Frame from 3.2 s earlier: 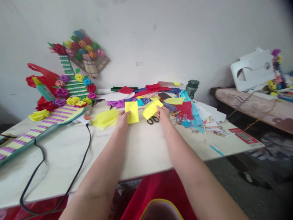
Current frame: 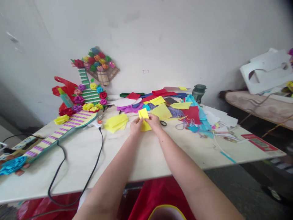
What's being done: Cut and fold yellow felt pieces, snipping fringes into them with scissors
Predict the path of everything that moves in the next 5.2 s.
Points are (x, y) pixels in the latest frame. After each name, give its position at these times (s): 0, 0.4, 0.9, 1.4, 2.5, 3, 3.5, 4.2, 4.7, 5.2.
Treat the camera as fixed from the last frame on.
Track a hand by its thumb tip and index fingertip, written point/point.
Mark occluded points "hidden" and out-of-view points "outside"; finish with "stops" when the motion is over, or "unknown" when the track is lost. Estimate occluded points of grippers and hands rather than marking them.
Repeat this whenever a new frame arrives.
long folded yellow felt strip: (145, 120) (144, 121) (143, 119) (141, 119) (143, 115) (143, 118) (144, 122) (146, 126) stops
right hand: (145, 119)/(145, 118) (143, 120)/(142, 118) (149, 118)/(149, 110) (144, 118)/(143, 118) (154, 118)/(153, 107) (153, 116)/(151, 116) (151, 115)/(150, 113) (146, 116)/(143, 113) (145, 115)/(145, 113) (145, 112)/(147, 115)

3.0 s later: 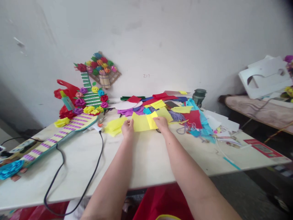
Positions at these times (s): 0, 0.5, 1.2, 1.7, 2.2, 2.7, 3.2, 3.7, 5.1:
long folded yellow felt strip: (144, 122) (145, 126) (147, 130) (147, 131) (147, 131) (146, 131) (145, 131) (145, 130) (150, 131)
left hand: (132, 120)/(132, 124) (138, 121)/(138, 126) (143, 123)/(142, 126) (142, 123)/(143, 125) (145, 124)/(143, 122) (142, 122)/(139, 127) (141, 121)/(138, 127) (136, 122)/(136, 126) (149, 127)/(142, 124)
right hand: (154, 120)/(152, 120) (153, 119)/(151, 117) (147, 120)/(144, 116) (146, 119)/(146, 117) (146, 116)/(148, 118) (146, 115)/(147, 118) (144, 116)/(145, 119) (144, 124)/(145, 120) (146, 128)/(148, 122)

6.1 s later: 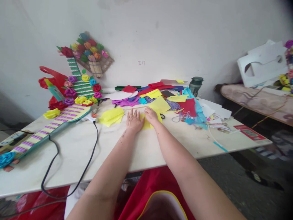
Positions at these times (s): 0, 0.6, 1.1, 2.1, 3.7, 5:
thin yellow felt square: (159, 105) (157, 104) (158, 104) (157, 104) (161, 102) (139, 125)
left hand: (144, 117)/(139, 112) (148, 119)/(141, 114) (147, 119)/(140, 113) (111, 109)/(117, 105) (130, 108)/(131, 111) (136, 113)/(134, 116)
right hand: (145, 111)/(143, 109) (163, 106)/(163, 103) (160, 108)/(159, 105) (163, 104)/(160, 104) (163, 103)/(162, 99) (141, 115)/(137, 111)

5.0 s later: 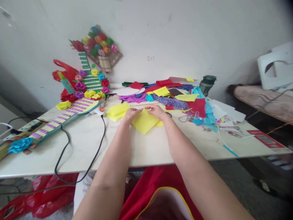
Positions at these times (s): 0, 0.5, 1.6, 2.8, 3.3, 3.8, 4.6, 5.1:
long folded yellow felt strip: (158, 123) (158, 123) (158, 123) (158, 114) (165, 113) stops
thin yellow felt square: (145, 122) (144, 120) (143, 118) (143, 116) (143, 116) (142, 113) (141, 115) (142, 117)
left hand: (142, 110)/(140, 113) (138, 113)/(137, 114) (136, 111)/(135, 113) (134, 110)/(134, 111) (133, 109)/(134, 110) (133, 110)/(133, 111) (132, 116)/(130, 116) (130, 120)/(129, 119)
right hand: (148, 112)/(144, 108) (156, 108)/(153, 103) (167, 109)/(166, 106) (171, 110)/(172, 107) (151, 109)/(153, 114) (150, 112)/(150, 113) stops

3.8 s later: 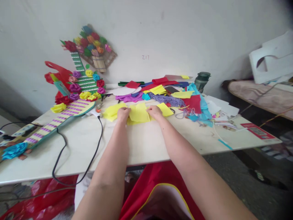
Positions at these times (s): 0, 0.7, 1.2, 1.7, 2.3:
left hand: (130, 110)/(130, 111) (129, 116)/(127, 116) (128, 119)/(126, 119) unknown

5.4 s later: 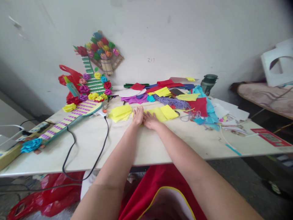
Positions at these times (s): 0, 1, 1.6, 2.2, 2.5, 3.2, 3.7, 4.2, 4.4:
long folded yellow felt strip: (160, 114) (161, 114) (162, 113) (166, 112) stops
right hand: (141, 119)/(140, 113) (143, 118)/(145, 112) (144, 119)/(144, 112) (152, 115)/(151, 111) (154, 113)/(152, 109) (154, 111)/(153, 107) (150, 113)/(149, 109) (152, 109)/(151, 106) (153, 108)/(151, 104)

